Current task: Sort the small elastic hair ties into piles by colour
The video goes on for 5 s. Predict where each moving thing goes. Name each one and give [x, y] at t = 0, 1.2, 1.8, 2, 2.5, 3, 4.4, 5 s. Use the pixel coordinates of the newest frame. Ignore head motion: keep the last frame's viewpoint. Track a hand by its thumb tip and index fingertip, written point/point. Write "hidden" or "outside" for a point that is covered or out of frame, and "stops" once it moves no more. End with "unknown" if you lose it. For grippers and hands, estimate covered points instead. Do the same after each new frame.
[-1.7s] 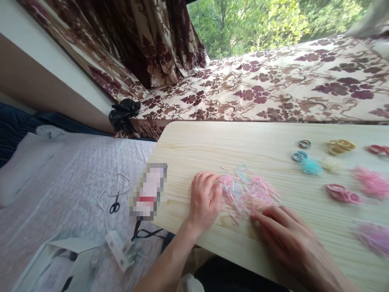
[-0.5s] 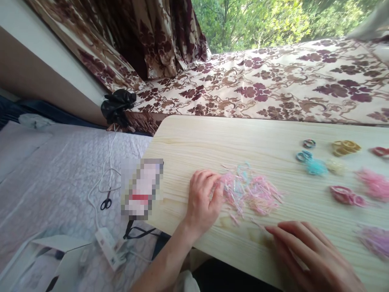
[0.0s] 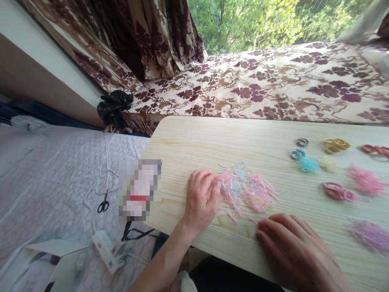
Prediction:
small lilac elastic hair tie: [255, 223] outside hidden hidden hidden hidden hidden hidden
small lilac elastic hair tie: hidden hidden hidden hidden hidden [241, 210] [249, 218] [246, 219]
right hand: [263, 233]/[259, 229] outside [302, 232]/[294, 225] [271, 223]/[259, 217] [250, 215]/[243, 219] [250, 213]/[243, 216] [266, 228]/[253, 218] [261, 226]/[247, 216]

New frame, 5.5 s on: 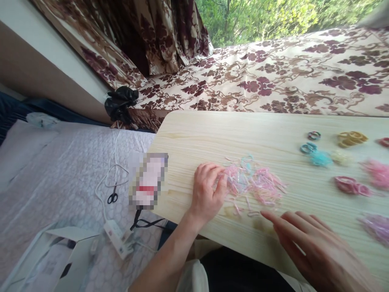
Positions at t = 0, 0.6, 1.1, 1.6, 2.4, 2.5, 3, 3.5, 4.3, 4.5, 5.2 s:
small lilac elastic hair tie: [254, 214] [257, 218] [291, 222] outside hidden hidden hidden hidden hidden hidden hidden
small lilac elastic hair tie: [247, 203] [247, 203] [247, 203] [247, 203] [247, 203] [247, 203] [249, 208] [264, 216] outside outside hidden
right hand: [278, 228]/[261, 214] [266, 216]/[265, 222] [295, 230]/[294, 226] outside [270, 221]/[265, 228] [263, 215]/[259, 221] [254, 208]/[257, 215] [268, 217]/[268, 227] outside outside [305, 215]/[293, 209]

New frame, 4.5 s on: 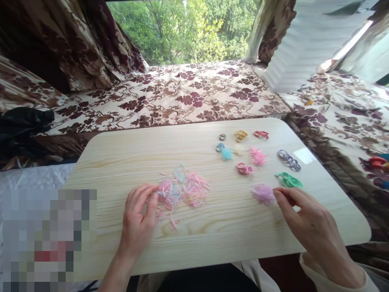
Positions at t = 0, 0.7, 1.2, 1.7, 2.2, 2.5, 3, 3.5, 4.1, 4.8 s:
small pale yellow elastic hair tie: hidden hidden hidden hidden hidden hidden [180, 203] [179, 205] [193, 197] [219, 199]
right hand: [277, 191]/[275, 193] [215, 204]/[208, 202] [204, 204]/[195, 199] [192, 201]/[184, 196] [188, 202]/[185, 208] [190, 203]/[187, 207] [186, 205]/[184, 210] [183, 205]/[183, 209] [196, 199]/[195, 200] [225, 201]/[222, 202]

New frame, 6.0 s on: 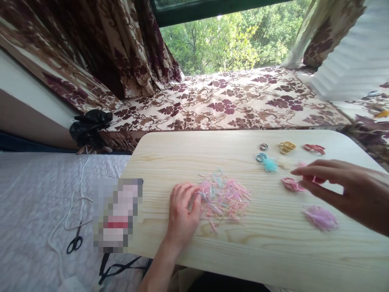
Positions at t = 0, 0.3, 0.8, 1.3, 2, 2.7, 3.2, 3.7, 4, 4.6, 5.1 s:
small pale yellow elastic hair tie: hidden hidden hidden [225, 204] [243, 204] [250, 208] [250, 210] [263, 171] [270, 153] hidden hidden

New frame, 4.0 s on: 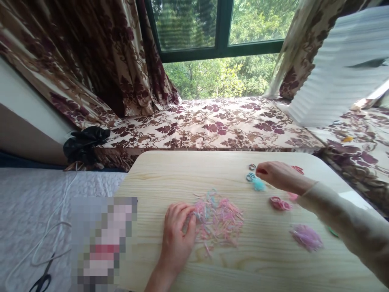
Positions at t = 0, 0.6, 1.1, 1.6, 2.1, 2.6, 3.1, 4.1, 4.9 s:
small pastel elastic hair tie: hidden hidden hidden hidden hidden [231, 224] [233, 227] [245, 207] hidden
right hand: [258, 172]/[261, 180] [260, 169]/[249, 171] [274, 184]/[265, 190] [249, 239]/[239, 239] [236, 227]/[232, 228] [233, 226]/[233, 231] [235, 227]/[237, 234] [248, 207]/[247, 211] [232, 219]/[229, 215]

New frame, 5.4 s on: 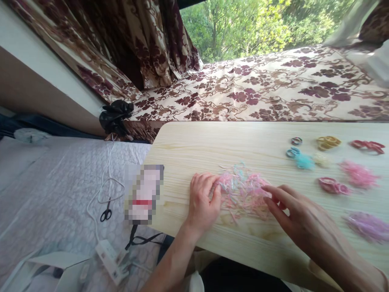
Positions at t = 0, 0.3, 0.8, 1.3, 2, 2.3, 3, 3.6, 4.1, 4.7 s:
small translucent elastic hair tie: hidden hidden hidden hidden [257, 186] [255, 187] [266, 191] [275, 194] [273, 199] [272, 197]
right hand: [265, 197]/[258, 192] [264, 204]/[258, 206] [262, 199]/[256, 200] [271, 192]/[264, 193] [261, 187]/[259, 192] [261, 189]/[256, 190] [270, 192]/[270, 201] [280, 197]/[274, 196] [279, 199]/[276, 203] [277, 197]/[275, 203]

